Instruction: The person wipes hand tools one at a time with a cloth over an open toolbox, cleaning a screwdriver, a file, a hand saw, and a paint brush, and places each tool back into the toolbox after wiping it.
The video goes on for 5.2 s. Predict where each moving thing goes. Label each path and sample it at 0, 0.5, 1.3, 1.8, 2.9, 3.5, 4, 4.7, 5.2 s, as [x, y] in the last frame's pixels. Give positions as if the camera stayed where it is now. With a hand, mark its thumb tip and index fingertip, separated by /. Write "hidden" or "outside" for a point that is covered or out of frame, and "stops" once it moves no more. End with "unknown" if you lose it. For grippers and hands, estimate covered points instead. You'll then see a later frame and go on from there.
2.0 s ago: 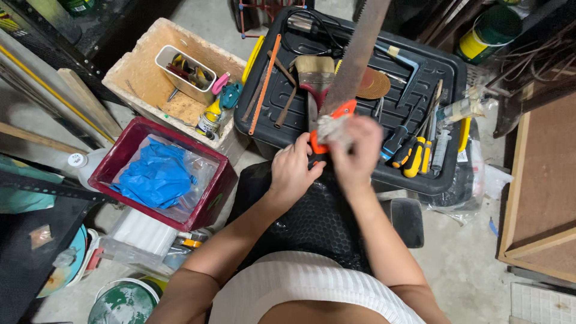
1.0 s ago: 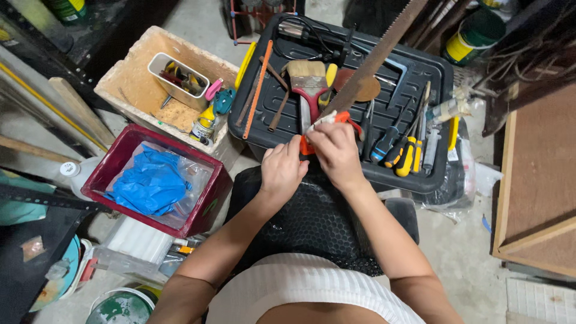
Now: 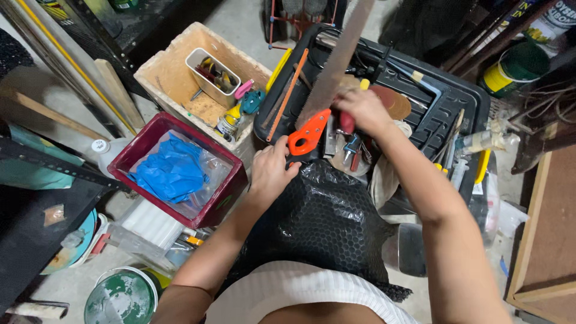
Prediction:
hand saw with orange and black handle: [320, 99] [357, 108] [360, 116] [352, 114] [343, 135] [360, 116] [358, 113] [359, 100] [353, 80]
paint brush with red handle: [347, 106] [433, 130] [425, 125] [439, 104] [514, 48] [398, 137] [402, 130] [402, 143] [429, 135]
left hand: [298, 166]/[287, 139] [316, 165]/[314, 135] [319, 172]/[317, 142] [316, 173]/[312, 144] [303, 188]/[302, 161] [313, 170]/[314, 143] [312, 165]/[314, 137] [331, 163]/[324, 133] [335, 149]/[334, 136]
right hand: [347, 108]/[335, 102] [438, 140]/[426, 132] [427, 128]/[405, 117] [437, 107]/[433, 97] [514, 45]/[528, 39] [396, 140]/[403, 130] [402, 136]/[401, 129] [399, 142]/[409, 133] [421, 134]/[433, 124]

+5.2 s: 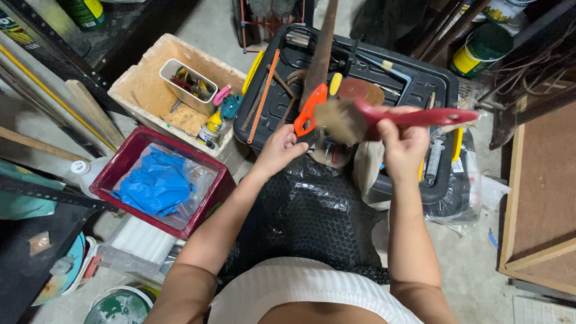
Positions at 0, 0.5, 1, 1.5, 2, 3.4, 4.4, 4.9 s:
hand saw with orange and black handle: [317, 77] [310, 74] [298, 69] [295, 67] [284, 66] [275, 69] [280, 65] [303, 78]
paint brush with red handle: [378, 120] [373, 138] [363, 135] [371, 139] [351, 162] [355, 159] [348, 158] [344, 143]
left hand: [307, 145]/[306, 134] [297, 123]/[305, 127] [295, 119]/[303, 124] [295, 113]/[305, 121] [299, 103]/[304, 113] [295, 108]/[296, 120] [289, 120]/[297, 118] [252, 121]/[292, 130]
right hand: [383, 121]/[392, 111] [372, 145]/[389, 136] [366, 146]/[381, 141] [373, 152]/[392, 146] [360, 172]/[378, 166] [342, 162]/[348, 151] [338, 160]/[343, 149] [328, 145]/[334, 135]

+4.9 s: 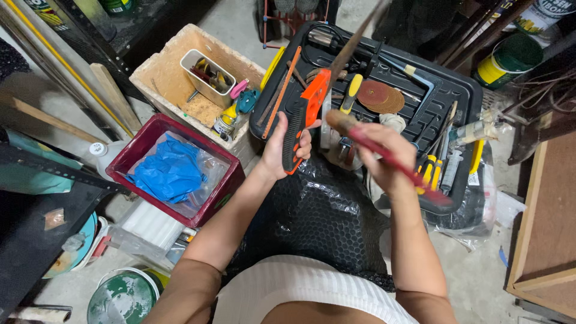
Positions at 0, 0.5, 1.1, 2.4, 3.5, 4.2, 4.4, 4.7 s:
hand saw with orange and black handle: [332, 72] [346, 89] [361, 98] [317, 79] [384, 108] [380, 99] [375, 94] [380, 100]
off-white wiping cloth: [383, 162] [383, 162] [383, 162] [383, 162] [376, 151] [386, 149] [388, 131] [397, 128]
paint brush with red handle: [369, 142] [370, 130] [371, 136] [321, 106] stops
left hand: [276, 112]/[316, 125] [286, 124]/[313, 140] [293, 131]/[314, 151] [257, 131]/[307, 128] [321, 151]/[330, 172] [319, 146]/[344, 158] [327, 149]/[333, 168] [329, 153]/[334, 172]
right hand: [354, 142]/[361, 132] [355, 134]/[366, 121] [362, 138]/[377, 124] [342, 105]/[351, 90] [356, 128]/[360, 120] [363, 127]/[371, 116] [356, 136]/[364, 123] [361, 137]/[364, 128]

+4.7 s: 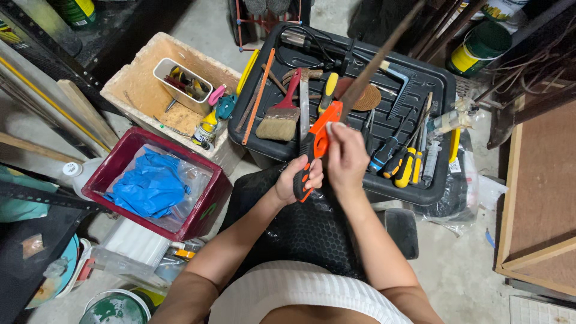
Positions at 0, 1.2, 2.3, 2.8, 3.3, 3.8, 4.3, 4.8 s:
hand saw with orange and black handle: [347, 99] [342, 101] [349, 92] [353, 98] [354, 95] [359, 98] [364, 97] [356, 91]
off-white wiping cloth: [330, 131] [330, 127] [337, 139] [340, 152] [332, 149] [327, 155] [336, 161] [320, 154]
left hand: [303, 155]/[310, 173] [312, 169]/[320, 162] [306, 154]/[314, 162] [304, 159]/[309, 172] [303, 157]/[308, 172] [302, 162]/[317, 164] [298, 167]/[316, 170] [296, 161]/[318, 158]
right hand: [330, 136]/[332, 128] [336, 144]/[330, 131] [324, 152]/[322, 140] [324, 159]/[323, 147] [344, 148]/[338, 139] [321, 157]/[323, 146] [334, 158]/[338, 151] [317, 158]/[318, 143]

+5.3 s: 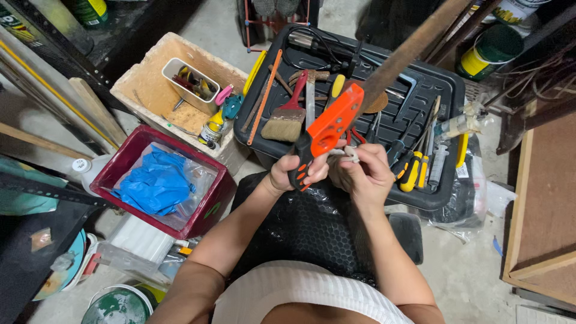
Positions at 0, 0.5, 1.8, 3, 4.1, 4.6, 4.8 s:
hand saw with orange and black handle: [370, 87] [371, 92] [358, 97] [298, 93] [262, 76] [292, 83] [294, 82]
off-white wiping cloth: [345, 157] [327, 151] [336, 145] [356, 170] [320, 162] stops
small screwdriver with dark red handle: hidden hidden hidden [344, 145] hidden [349, 132] [373, 135]
left hand: [292, 160]/[342, 143] [297, 163]/[324, 158] [309, 172]/[323, 177] [272, 156]/[285, 166] [234, 142]/[269, 126] [252, 145]/[290, 133] [255, 144]/[292, 132]
right hand: [344, 162]/[351, 153] [323, 158]/[326, 146] [336, 152]/[334, 139] [291, 145]/[286, 131] [332, 146]/[339, 148] [342, 149]/[350, 135] [371, 150]/[378, 136]

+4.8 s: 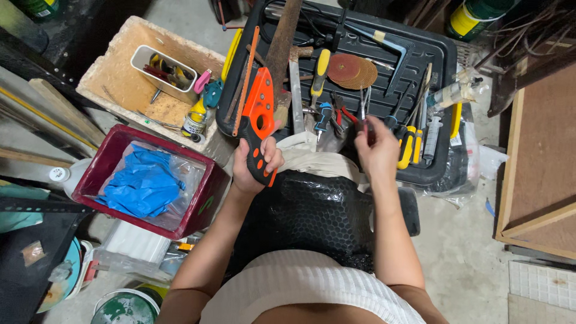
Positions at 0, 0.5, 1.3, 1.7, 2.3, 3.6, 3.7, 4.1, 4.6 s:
hand saw with orange and black handle: [275, 68] [302, 80] [329, 88] [336, 94] [333, 93] [326, 90] [325, 89] [321, 85] [291, 79]
small screwdriver with dark red handle: [364, 119] [334, 147] [327, 148] [328, 150] [329, 152] [318, 157] [326, 150] [320, 162] [349, 131]
left hand: [238, 139]/[278, 123] [251, 136]/[300, 135] [265, 143]/[318, 145] [267, 146]/[321, 148] [265, 144]/[318, 147] [267, 144]/[316, 143] [267, 144]/[317, 144] [267, 144]/[314, 142] [284, 150]/[289, 151]
right hand: [362, 134]/[369, 118] [330, 156]/[332, 141] [333, 162]/[334, 149] [335, 163]/[335, 150] [335, 163]/[335, 151] [324, 164]/[325, 152] [328, 158]/[329, 148] [320, 165]/[322, 154] [355, 137]/[352, 132]

